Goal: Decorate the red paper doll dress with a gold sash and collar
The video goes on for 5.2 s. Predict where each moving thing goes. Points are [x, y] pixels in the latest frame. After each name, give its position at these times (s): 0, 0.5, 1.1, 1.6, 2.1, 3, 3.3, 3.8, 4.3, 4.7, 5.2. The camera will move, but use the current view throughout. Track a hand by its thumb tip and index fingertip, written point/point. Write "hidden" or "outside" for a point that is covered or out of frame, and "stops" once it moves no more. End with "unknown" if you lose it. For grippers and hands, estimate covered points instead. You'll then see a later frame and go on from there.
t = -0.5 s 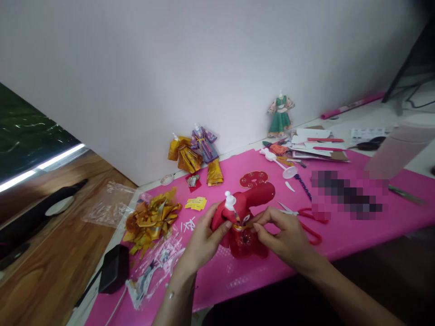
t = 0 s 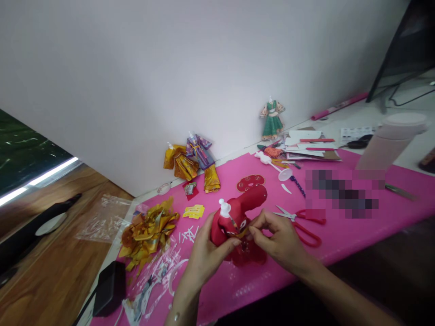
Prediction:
red doll dress on white mannequin: [238, 230] [238, 231] [237, 232] [238, 230] [242, 228] [243, 224] [244, 225] [243, 226] [243, 225] [243, 224] [245, 221]
gold ribbon sash: [243, 234] [241, 234] [245, 236] [246, 235] [253, 232] [250, 227] [248, 232] [249, 237] [248, 236] [252, 233] [266, 230]
right hand: [252, 229]/[256, 236] [253, 227]/[255, 233] [247, 219]/[237, 221] [248, 211]/[246, 211] [257, 216]/[252, 212] [262, 214]/[260, 218] [257, 227]/[256, 233] [253, 228]/[255, 235] [251, 228]/[256, 234] [256, 229]/[253, 233] [267, 227]/[264, 233]

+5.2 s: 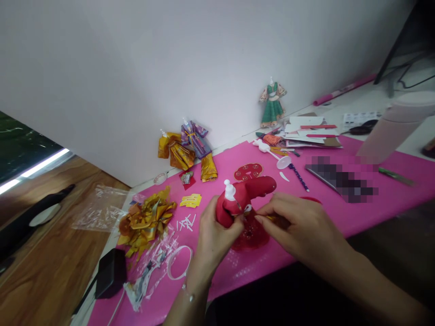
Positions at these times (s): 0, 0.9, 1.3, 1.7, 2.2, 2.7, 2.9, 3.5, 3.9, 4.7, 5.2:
red doll dress on white mannequin: [241, 209] [240, 205] [242, 206] [243, 206] [241, 206] [242, 204] [241, 205] [239, 202] [237, 204] [229, 201] [235, 210]
gold ribbon sash: [262, 217] [252, 210] [253, 211] [254, 211] [252, 208] [254, 207] [254, 207] [251, 203] [252, 206] [240, 204] [246, 216]
left hand: [237, 214]/[234, 208] [241, 209]/[235, 203] [244, 210]/[237, 203] [242, 211]/[237, 205] [241, 211]/[235, 205] [243, 210]/[236, 206] [242, 209]/[236, 205] [240, 206]/[233, 203] [242, 207]/[233, 198] [232, 203]/[222, 198] [238, 218]/[229, 204]
right hand: [263, 215]/[260, 220] [256, 231]/[245, 224] [257, 232]/[244, 229] [262, 231]/[249, 226] [259, 233]/[247, 225] [260, 231]/[247, 222] [261, 233]/[247, 223] [252, 251]/[238, 225] [257, 264]/[235, 240] [238, 224]/[241, 229] [245, 227]/[251, 232]

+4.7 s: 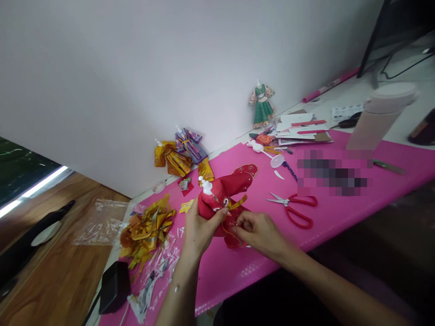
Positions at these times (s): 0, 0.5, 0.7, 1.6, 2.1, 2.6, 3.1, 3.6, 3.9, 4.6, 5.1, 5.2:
red doll dress on white mannequin: [223, 205] [229, 213] [232, 221] [228, 227] [232, 227] [233, 225] [233, 226] [232, 227] [230, 225] stops
gold ribbon sash: [234, 206] [240, 218] [240, 223] [235, 229] [236, 230] [237, 228] [237, 231] [236, 231] [233, 229] [232, 228] [237, 225] [238, 223]
left hand: [225, 207]/[216, 202] [231, 221]/[223, 208] [234, 227]/[223, 210] [222, 236]/[210, 210] [223, 240]/[222, 234] [231, 237]/[228, 239] [226, 236]/[226, 239] [224, 234]/[225, 239] [221, 232]/[221, 237] [221, 231]/[220, 233] stops
right hand: [234, 227]/[238, 232] [241, 229]/[247, 234] [247, 220]/[248, 216] [231, 238]/[227, 218] [237, 235]/[231, 219] [241, 229]/[247, 228] [241, 226]/[248, 231] [241, 226]/[247, 230] [238, 225]/[243, 228] [238, 226]/[240, 225] [228, 226]/[224, 215] [228, 226]/[224, 215]

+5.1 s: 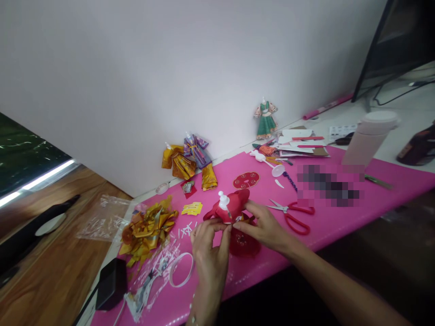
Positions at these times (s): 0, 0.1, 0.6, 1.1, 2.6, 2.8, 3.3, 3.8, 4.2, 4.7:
red doll dress on white mannequin: [235, 220] [235, 219] [236, 224] [237, 225] [237, 229] stops
left hand: [228, 227]/[227, 229] [228, 226]/[226, 229] [229, 228]/[228, 233] [228, 227]/[227, 232] [229, 243]/[229, 246] [228, 246]/[228, 251] [221, 251]/[222, 257] [208, 247]/[206, 242] [201, 248]/[201, 249] [226, 256]/[229, 253]
right hand: [234, 223]/[230, 212] [234, 222]/[231, 212] [235, 232]/[231, 214] [236, 228]/[232, 216] [254, 225]/[256, 225] [254, 226]/[256, 226] [258, 230]/[260, 231] [270, 226]/[270, 225] [266, 225]/[269, 226] [256, 232]/[255, 233]

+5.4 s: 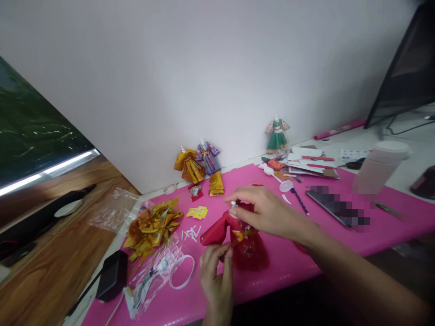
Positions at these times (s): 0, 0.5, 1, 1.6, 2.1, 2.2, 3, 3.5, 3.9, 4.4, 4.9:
red doll dress on white mannequin: [243, 234] [242, 226] [242, 221] [243, 210] [239, 209] [237, 212] [235, 212] [238, 209] stops
gold ribbon sash: [241, 235] [240, 223] [240, 219] [240, 209] [230, 209] [231, 209] [233, 209] [236, 206] stops
left hand: [231, 250]/[232, 246] [238, 231]/[237, 231] [239, 225]/[235, 227] [232, 239]/[228, 243] [225, 238]/[223, 240] [223, 238]/[221, 241] [224, 236]/[226, 236] [232, 198]/[225, 186] [230, 198]/[225, 200] stops
right hand: [233, 208]/[220, 202] [231, 191]/[221, 187] [230, 187]/[221, 185] [230, 179]/[221, 179] [228, 176]/[227, 177] [226, 179]/[225, 179] [217, 187]/[222, 185] [240, 187]/[239, 189] [242, 205]/[243, 207] stops

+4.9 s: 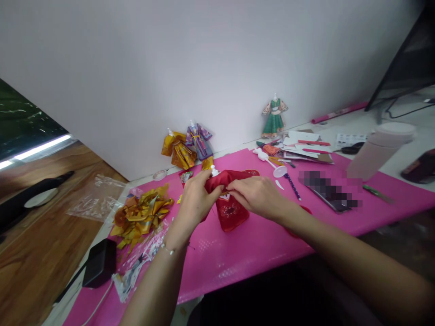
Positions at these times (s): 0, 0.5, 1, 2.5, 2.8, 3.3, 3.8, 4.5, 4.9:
red doll dress on white mannequin: [226, 197] [224, 197] [224, 203] [235, 201] [236, 201] [235, 202] [236, 201] [233, 203] [220, 207]
gold ribbon sash: [225, 194] [223, 194] [229, 192] [233, 202] [235, 201] [235, 202] [235, 201] [230, 202] [224, 205]
left hand: [221, 186]/[216, 186] [214, 170]/[218, 160] [216, 168]/[219, 170] [228, 199]/[225, 195] [231, 196]/[226, 197] [231, 198]/[226, 199] [234, 185]/[227, 173] [226, 179]/[226, 173] [213, 186]/[214, 175]
right hand: [233, 192]/[232, 192] [258, 205]/[252, 202] [258, 210]/[251, 206] [243, 194]/[237, 190] [240, 202]/[238, 190] [239, 203]/[237, 192] [240, 203]/[237, 190] [265, 211]/[253, 200] [245, 205]/[239, 204]

